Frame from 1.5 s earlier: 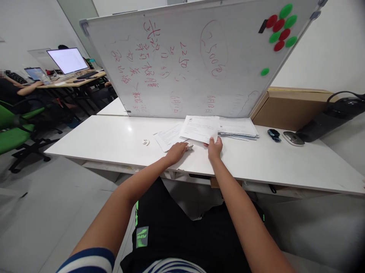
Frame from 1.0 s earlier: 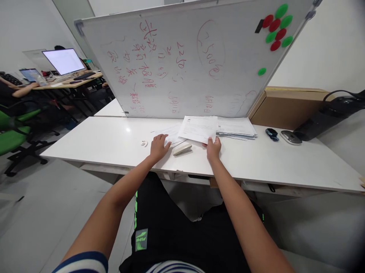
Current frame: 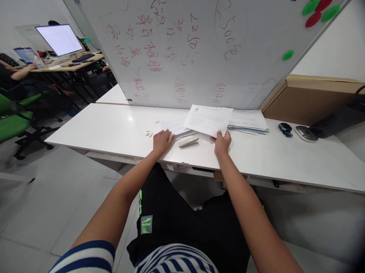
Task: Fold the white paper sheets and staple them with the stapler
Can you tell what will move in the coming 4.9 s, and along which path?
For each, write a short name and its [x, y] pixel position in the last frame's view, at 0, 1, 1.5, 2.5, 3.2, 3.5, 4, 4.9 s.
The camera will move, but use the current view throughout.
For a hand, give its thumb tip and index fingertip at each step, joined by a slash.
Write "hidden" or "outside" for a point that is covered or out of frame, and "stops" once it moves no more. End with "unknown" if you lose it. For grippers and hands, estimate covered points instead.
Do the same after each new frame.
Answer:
white paper sheet: [174, 124] [174, 127] [175, 126] [199, 127] [198, 130] [200, 130] [199, 128] [190, 114]
left hand: [174, 136]/[172, 134] [169, 136]/[169, 138] [169, 136]/[167, 139] [186, 138]/[181, 140] [189, 139]/[185, 132] [191, 137]/[187, 132] [190, 137]/[186, 133] [177, 125]/[177, 129]
right hand: [219, 131]/[220, 129] [219, 130]/[220, 130] [224, 132]/[225, 130] [217, 130]/[214, 130] [216, 130]/[212, 132] [215, 131]/[216, 126] stops

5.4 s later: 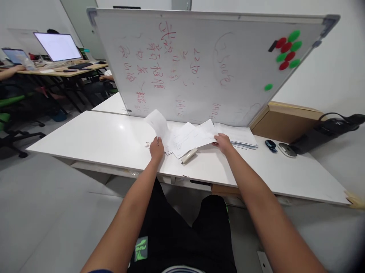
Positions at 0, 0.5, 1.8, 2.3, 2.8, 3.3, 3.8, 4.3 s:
bunch of white printed sheets: [195, 136] [189, 139] [238, 150] [234, 150] [233, 167] [222, 165] [223, 159] [226, 162]
left hand: [159, 138]/[160, 138] [164, 140]/[165, 144] [176, 144]/[176, 139] [198, 158]/[193, 148] [216, 167]/[211, 159] [208, 159]/[205, 155] [210, 164]/[206, 157] [215, 162]/[213, 159]
right hand: [212, 138]/[212, 135] [199, 127]/[196, 134] [254, 159]/[253, 156] [248, 159]/[248, 157] [251, 179]/[251, 172] [242, 177]/[237, 171] [241, 169]/[238, 163] [235, 169]/[233, 163]

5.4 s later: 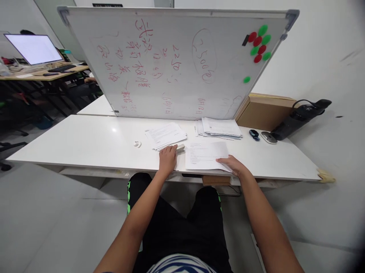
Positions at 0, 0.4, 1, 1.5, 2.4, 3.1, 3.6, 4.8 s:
left hand: [175, 153]/[177, 146] [173, 153]/[177, 146] [179, 148]/[175, 140] [190, 136]/[182, 132] [192, 140]/[183, 134] stops

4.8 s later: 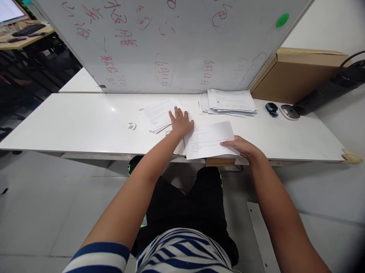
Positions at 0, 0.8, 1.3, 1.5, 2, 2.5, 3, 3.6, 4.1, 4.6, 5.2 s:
bunch of white printed sheets: [210, 140] [209, 139] [212, 140] [212, 138] [239, 106] [231, 99] stops
bunch of white printed sheets: hidden hidden [165, 113] [165, 113] [165, 113] [165, 113] [165, 113] [158, 110] [181, 93] [176, 149] [189, 172]
left hand: [193, 121]/[186, 112] [193, 116]/[185, 111] [200, 140]/[201, 135] [201, 149]/[203, 144] [206, 152]/[206, 136] [206, 152]/[205, 136] [205, 152]/[205, 136] [205, 152]/[202, 137] [201, 149]/[201, 142] [185, 158]/[188, 155] [188, 181]/[190, 180]
right hand: [220, 144]/[218, 139] [220, 144]/[219, 139] [221, 144]/[219, 139] [221, 144]/[220, 139] [253, 109]/[253, 110] [242, 97]/[253, 89] [176, 120]/[173, 112] [174, 115]/[177, 117] [199, 110]/[198, 109] [191, 170]/[188, 166] [204, 174]/[200, 170]

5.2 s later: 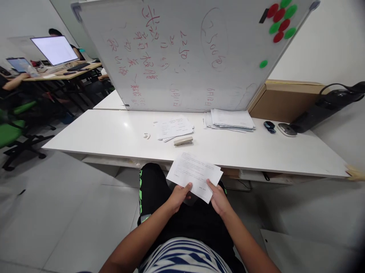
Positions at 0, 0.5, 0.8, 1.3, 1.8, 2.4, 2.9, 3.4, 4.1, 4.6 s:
bunch of white printed sheets: [194, 175] [216, 150] [212, 154] [212, 154] [212, 154] [212, 150] [225, 161] [222, 168] [211, 147] [207, 140]
left hand: [193, 184]/[195, 185] [180, 154]/[184, 155] [170, 139]/[167, 131] [169, 138]/[166, 134] [170, 139]/[165, 136] [163, 136]/[164, 137] [203, 166]/[207, 166] [200, 171]/[200, 165] [192, 147]/[191, 141] [191, 141]/[189, 136]
right hand: [208, 179]/[204, 176] [231, 152]/[230, 150] [228, 148]/[224, 143] [228, 150]/[225, 144] [228, 150]/[225, 144] [229, 148]/[227, 143] [233, 158]/[230, 156] [238, 167]/[235, 165] [234, 148]/[229, 145] [217, 145]/[216, 142]

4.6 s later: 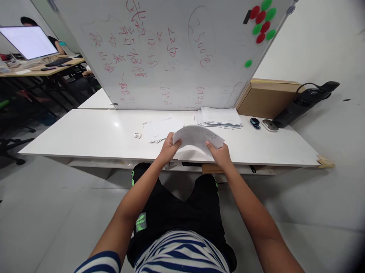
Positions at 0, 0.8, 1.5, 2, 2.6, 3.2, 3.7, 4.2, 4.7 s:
bunch of white printed sheets: [197, 138] [197, 146] [203, 146] [201, 147] [204, 147] [202, 147] [209, 146] [214, 128] [219, 114]
left hand: [181, 140]/[180, 135] [186, 143]/[186, 142] [185, 125]/[184, 125] [186, 128]/[181, 125] [188, 132]/[186, 123] [189, 131]/[190, 123] [198, 161]/[198, 143] [194, 164]/[198, 145] [193, 163]/[198, 146]
right hand: [206, 143]/[206, 139] [207, 150]/[207, 148] [214, 150]/[214, 147] [212, 150]/[212, 146] [211, 149]/[212, 147] [212, 148]/[213, 146] [216, 148]/[217, 146] unknown

